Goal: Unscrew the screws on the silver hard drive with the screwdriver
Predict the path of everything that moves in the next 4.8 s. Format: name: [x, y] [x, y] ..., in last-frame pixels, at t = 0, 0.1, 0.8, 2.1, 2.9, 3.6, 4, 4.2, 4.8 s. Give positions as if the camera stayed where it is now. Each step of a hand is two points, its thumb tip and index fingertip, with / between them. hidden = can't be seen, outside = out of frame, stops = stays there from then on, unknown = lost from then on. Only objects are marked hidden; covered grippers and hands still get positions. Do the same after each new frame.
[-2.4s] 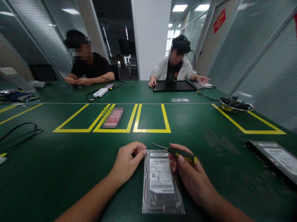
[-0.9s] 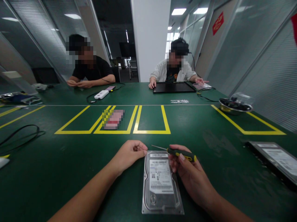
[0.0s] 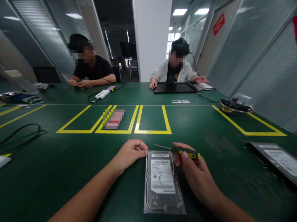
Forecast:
black and yellow screwdriver: [184, 152] [186, 151] [157, 126] [152, 129] [153, 129] [153, 128] [153, 129] [151, 129] [148, 132]
right hand: [182, 152]/[175, 145] [182, 151]/[179, 143] [154, 126]/[157, 115] [148, 131]/[151, 121] [150, 129]/[152, 120] [150, 129]/[153, 120] [148, 130]/[152, 121] [148, 129]/[150, 122] [147, 132]/[146, 125]

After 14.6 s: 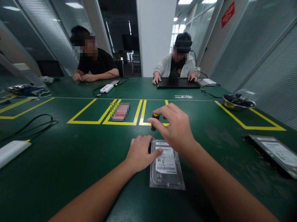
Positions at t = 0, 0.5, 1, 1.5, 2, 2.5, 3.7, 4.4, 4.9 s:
left hand: [162, 148]/[155, 142] [159, 145]/[153, 141] stops
right hand: [150, 118]/[155, 117] [152, 117]/[156, 117] [154, 116]/[155, 116] [155, 117]/[154, 114] [156, 117]/[152, 115] [156, 117]/[153, 114] stops

